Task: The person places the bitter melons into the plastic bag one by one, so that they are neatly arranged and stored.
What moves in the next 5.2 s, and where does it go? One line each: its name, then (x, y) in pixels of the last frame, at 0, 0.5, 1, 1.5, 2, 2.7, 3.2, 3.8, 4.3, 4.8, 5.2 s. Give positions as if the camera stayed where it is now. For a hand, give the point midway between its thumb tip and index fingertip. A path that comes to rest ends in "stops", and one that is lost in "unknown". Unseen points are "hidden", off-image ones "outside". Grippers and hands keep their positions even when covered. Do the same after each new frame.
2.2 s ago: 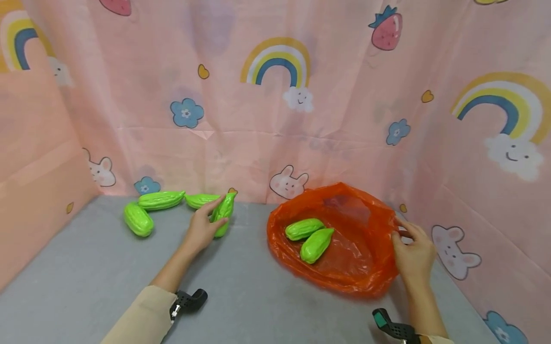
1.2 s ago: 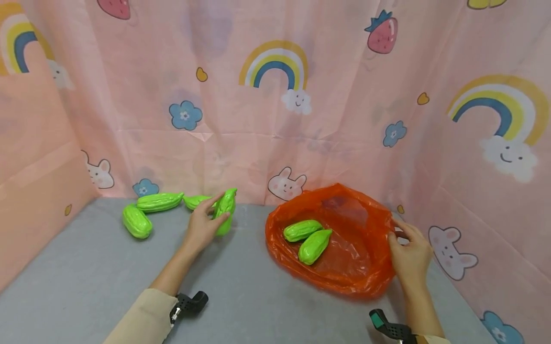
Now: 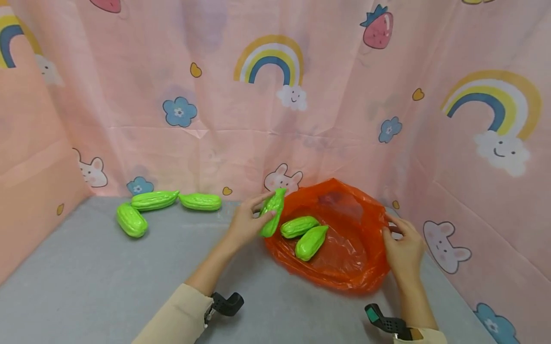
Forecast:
green bitter melon: (273, 213) (299, 216) (321, 227) (340, 237) (352, 245) (349, 252) (347, 256) (346, 257) (346, 252) (340, 247) (340, 247)
left hand: (283, 201) (311, 205) (335, 213) (354, 223) (365, 231) (363, 239) (359, 243) (360, 243) (359, 249) (353, 245) (352, 247)

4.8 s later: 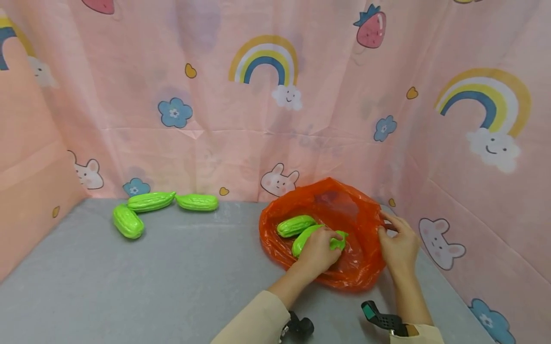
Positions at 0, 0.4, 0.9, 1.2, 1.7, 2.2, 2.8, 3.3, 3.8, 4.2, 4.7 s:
green bitter melon: (198, 203) (198, 203) (198, 203) (198, 203) (198, 203) (198, 203) (198, 203) (197, 201) (201, 208) (203, 206) (209, 206)
left hand: (349, 243) (349, 245) (342, 232) (321, 216) (266, 197) (234, 188) (206, 191) (208, 194) (208, 196) (205, 195) (214, 197)

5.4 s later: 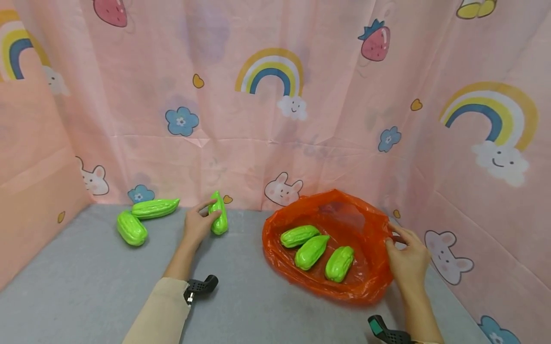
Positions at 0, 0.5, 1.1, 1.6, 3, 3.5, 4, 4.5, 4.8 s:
green bitter melon: (218, 214) (224, 207) (246, 205) (272, 214) (305, 231) (309, 234) (310, 235) (309, 236) (304, 236)
left hand: (226, 204) (233, 199) (257, 197) (284, 206) (318, 219) (320, 223) (321, 224) (319, 219) (311, 214)

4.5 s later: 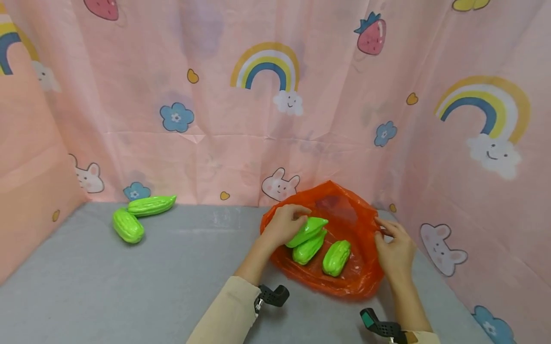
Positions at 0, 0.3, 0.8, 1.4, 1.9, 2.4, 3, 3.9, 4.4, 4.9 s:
green bitter melon: (128, 226) (128, 226) (128, 226) (128, 226) (128, 226) (128, 226) (129, 225) (130, 225) (130, 225) (133, 212)
left hand: (316, 214) (309, 209) (281, 208) (236, 209) (203, 200) (173, 196) (154, 203) (138, 213) (134, 213) (143, 202)

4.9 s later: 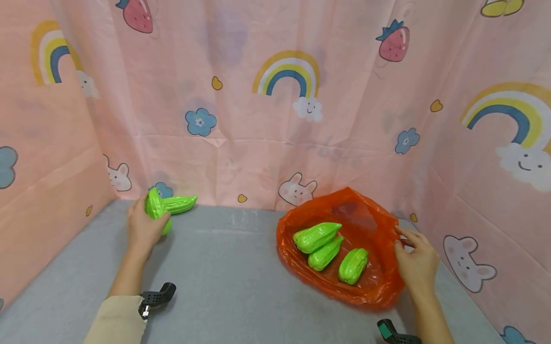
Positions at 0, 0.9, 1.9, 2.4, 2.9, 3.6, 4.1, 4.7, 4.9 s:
green bitter melon: (158, 210) (206, 199) (265, 204) (303, 215) (332, 230) (349, 245) (351, 247) stops
left hand: (167, 202) (217, 190) (280, 200) (315, 213) (344, 225) (361, 238) (364, 237) (365, 243) (365, 248)

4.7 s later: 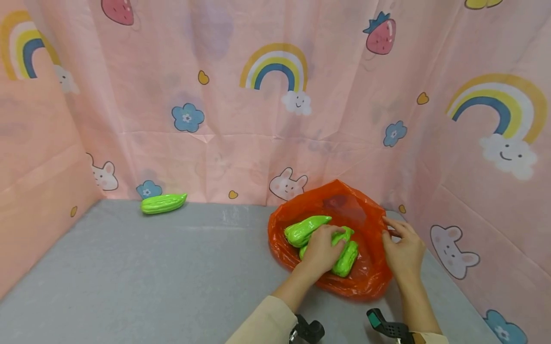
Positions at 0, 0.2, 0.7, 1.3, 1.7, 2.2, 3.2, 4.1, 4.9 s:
left hand: (355, 236) (355, 241) (355, 243) (352, 243) (351, 247) (352, 245) (285, 220) (196, 196) (172, 192)

